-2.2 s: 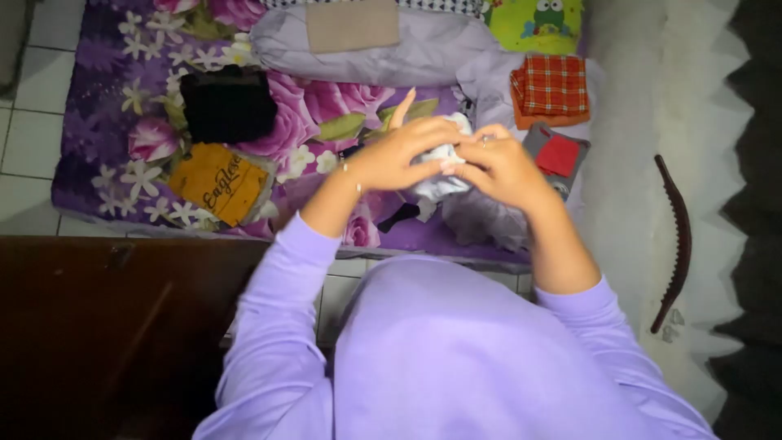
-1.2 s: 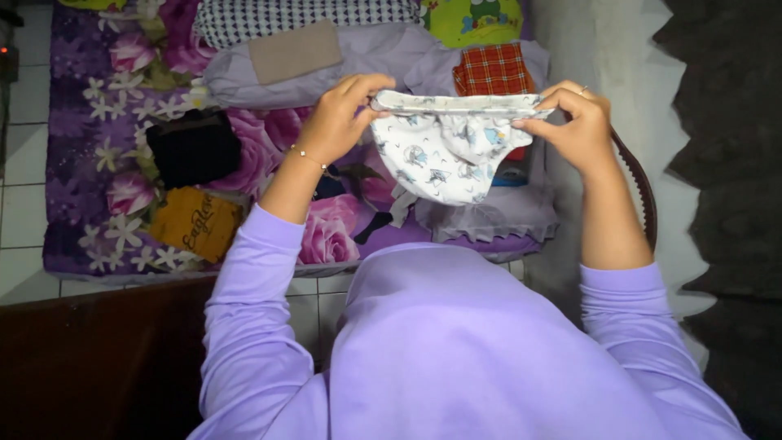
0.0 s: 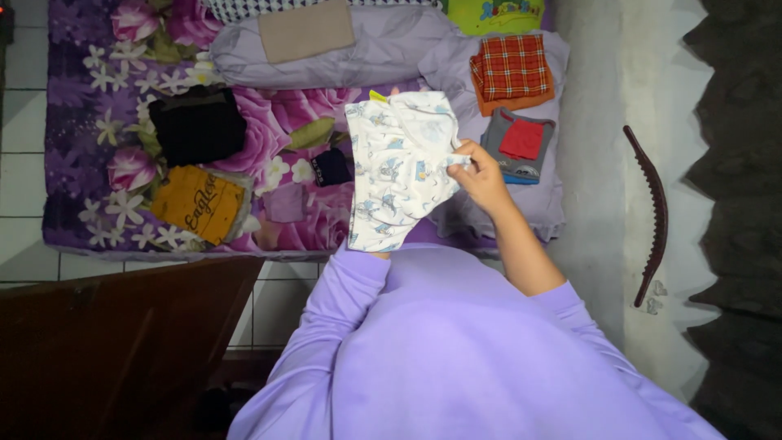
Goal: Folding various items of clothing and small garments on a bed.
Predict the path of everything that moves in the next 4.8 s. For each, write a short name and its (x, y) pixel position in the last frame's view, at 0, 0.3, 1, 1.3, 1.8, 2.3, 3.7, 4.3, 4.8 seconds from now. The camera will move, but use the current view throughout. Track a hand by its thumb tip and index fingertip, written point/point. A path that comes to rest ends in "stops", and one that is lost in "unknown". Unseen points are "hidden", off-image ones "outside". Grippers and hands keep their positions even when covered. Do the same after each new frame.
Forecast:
white patterned underwear: (401, 165) (411, 183) (417, 179) (417, 166) (431, 169) (416, 149) (377, 140) (406, 158) (398, 155)
left hand: (394, 147)/(397, 135) (380, 155)/(390, 147) (379, 163)/(383, 154) (370, 154)/(364, 134) (406, 176)/(381, 130) (420, 183)/(397, 137) (364, 142)/(325, 127) (414, 173)/(388, 132) (394, 162)/(358, 119)
right hand: (447, 169)/(454, 156) (463, 166)/(464, 168) (457, 196)/(466, 183) (460, 198)/(477, 184) (478, 164)/(490, 140) (433, 182)/(438, 154) (439, 206)/(441, 177) (435, 145)/(435, 151) (420, 177)/(409, 159)

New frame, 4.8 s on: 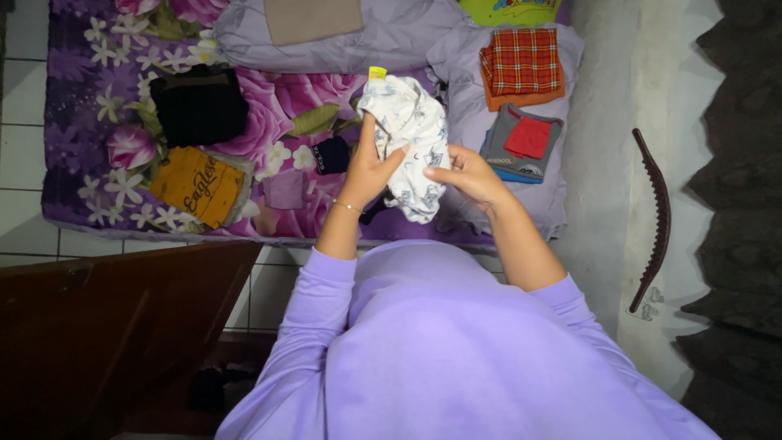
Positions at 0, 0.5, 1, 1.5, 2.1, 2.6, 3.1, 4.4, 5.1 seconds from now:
white patterned underwear: (409, 144) (434, 173) (435, 176) (446, 174) (441, 158) (444, 165) (447, 164) (447, 210) (534, 216)
left hand: (405, 151)/(371, 104) (406, 167)/(413, 163) (411, 163)/(417, 155) (418, 178)/(429, 159) (429, 177)/(422, 166) (436, 179)/(431, 170) (436, 185)/(407, 140) (442, 196)/(457, 187) (475, 213)/(480, 211)
right hand: (431, 168)/(420, 149) (435, 169)/(435, 139) (449, 159)/(442, 149) (458, 177)/(454, 163) (457, 169)/(451, 155) (459, 173)/(457, 166) (456, 173)/(487, 136) (479, 214)/(469, 182) (546, 213)/(546, 208)

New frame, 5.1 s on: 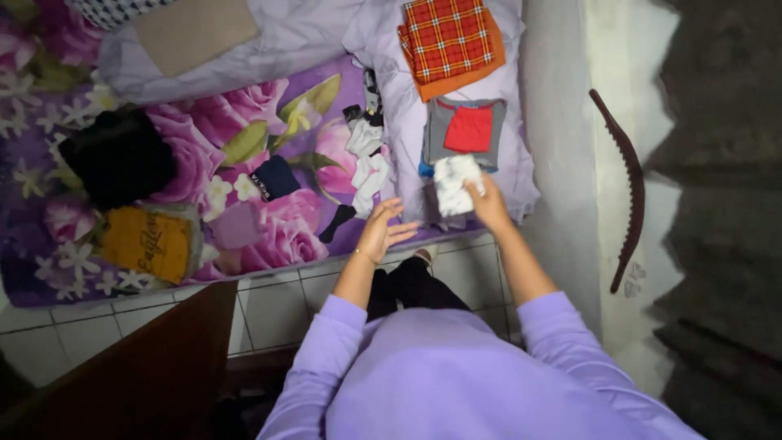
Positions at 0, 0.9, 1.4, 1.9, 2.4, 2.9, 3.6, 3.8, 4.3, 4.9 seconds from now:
white patterned underwear: (457, 185) (234, 355) stops
white tank top: (369, 180) (369, 180) (346, 180) (302, 219) (298, 264) (285, 258) (241, 279) (263, 276) (282, 241) (283, 252)
left hand: (392, 206)/(399, 199) (365, 241)/(371, 235) (315, 264)/(321, 258) (322, 243)/(289, 229) (307, 258)/(298, 230) (258, 227)/(247, 215) (247, 254)/(240, 244) (254, 242)/(248, 225) (261, 197)/(273, 190) (286, 187)/(296, 184)
right hand: (466, 180)/(466, 173) (398, 183)/(394, 170) (354, 197)/(355, 190) (334, 219)/(339, 220) (315, 250)/(312, 247) (332, 199)/(331, 190) (282, 219)/(282, 211) (287, 218)/(288, 210) (318, 189)/(306, 191) (332, 198)/(322, 192)

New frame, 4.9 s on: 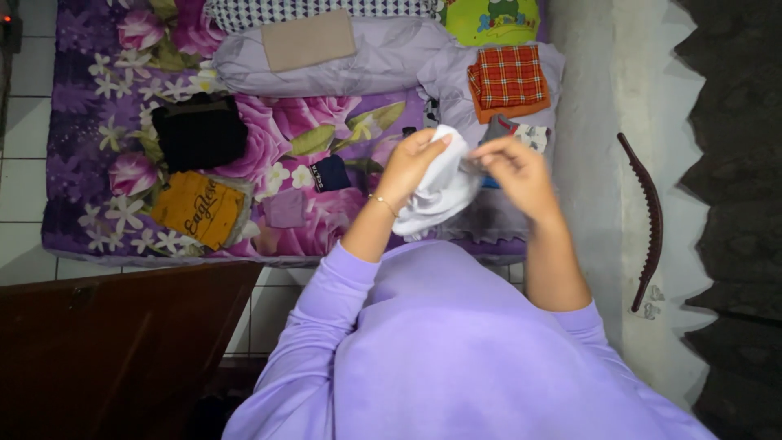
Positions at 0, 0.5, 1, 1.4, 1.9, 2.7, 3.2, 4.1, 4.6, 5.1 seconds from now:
white tank top: (440, 186) (473, 179) (423, 167) (419, 151) (401, 200) (422, 140) (427, 126) (424, 173) (413, 232) (371, 216)
left hand: (448, 142)/(452, 145) (535, 223)/(546, 218) (369, 127)/(384, 115) (375, 123)/(381, 109) (388, 164)/(376, 157) (315, 159)/(313, 152) (294, 131)/(290, 125) (292, 184)/(283, 176) (333, 272)/(322, 251) (357, 299)/(349, 297)
right hand: (486, 159)/(480, 152) (448, 170)/(439, 159) (455, 165)/(446, 152) (509, 145)/(528, 116) (470, 186)/(450, 179) (524, 148)/(519, 138) (568, 126)/(574, 115) (580, 143)/(589, 137) (507, 198)/(499, 190) (454, 167)/(446, 164)

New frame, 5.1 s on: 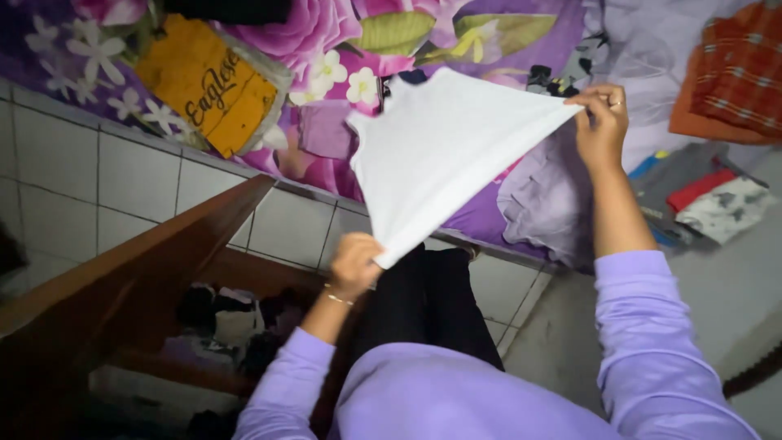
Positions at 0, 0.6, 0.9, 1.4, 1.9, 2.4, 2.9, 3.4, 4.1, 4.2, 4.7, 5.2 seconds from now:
white tank top: (440, 149) (452, 139) (456, 144) (441, 151) (395, 174) (458, 141) (469, 154) (532, 113) (455, 247) (464, 210) (449, 145) (447, 155)
small black sock: hidden hidden hidden hidden (437, 146) (483, 88) hidden hidden hidden hidden hidden hidden
left hand: (385, 252)/(377, 250) (451, 219)/(458, 207) (442, 203)/(445, 184) (387, 160)/(388, 159) (370, 203)/(373, 198) (411, 171)/(411, 163) (436, 197)/(440, 189) (450, 118)/(452, 107) (417, 234)/(413, 236) (418, 213)/(414, 205) (401, 203)/(397, 198) (394, 181)/(389, 173)
right hand: (576, 108)/(570, 102) (450, 226)/(449, 205) (462, 207)/(458, 200) (461, 207)/(462, 205) (426, 177)/(431, 175) (524, 139)/(541, 128) (489, 218)/(480, 209) (609, 142)/(615, 127) (500, 233)/(495, 232) (518, 195)/(509, 193) (524, 199)/(509, 188) (517, 171)/(510, 160)

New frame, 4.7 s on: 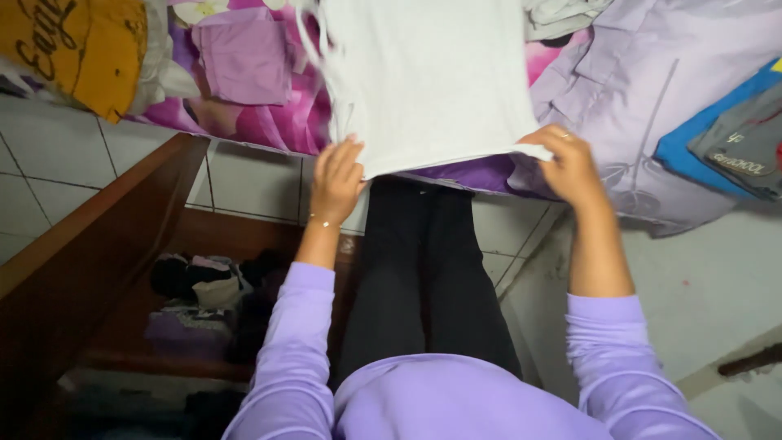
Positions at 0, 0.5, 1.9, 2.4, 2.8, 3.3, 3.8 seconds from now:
white tank top: (428, 79) (426, 93) (406, 62) (403, 88) (406, 83) (411, 88) (415, 88)
left hand: (365, 178)/(358, 174) (354, 138)/(345, 128) (347, 148)/(351, 129) (378, 162)/(373, 152) (365, 141)/(353, 137) (368, 134)/(353, 130) (371, 135)/(356, 129)
right hand: (547, 156)/(525, 141) (533, 108)/(523, 92) (517, 135)/(495, 122) (465, 148)/(460, 141) (466, 95)/(471, 89) (473, 106)/(479, 93) (480, 95)/(487, 89)

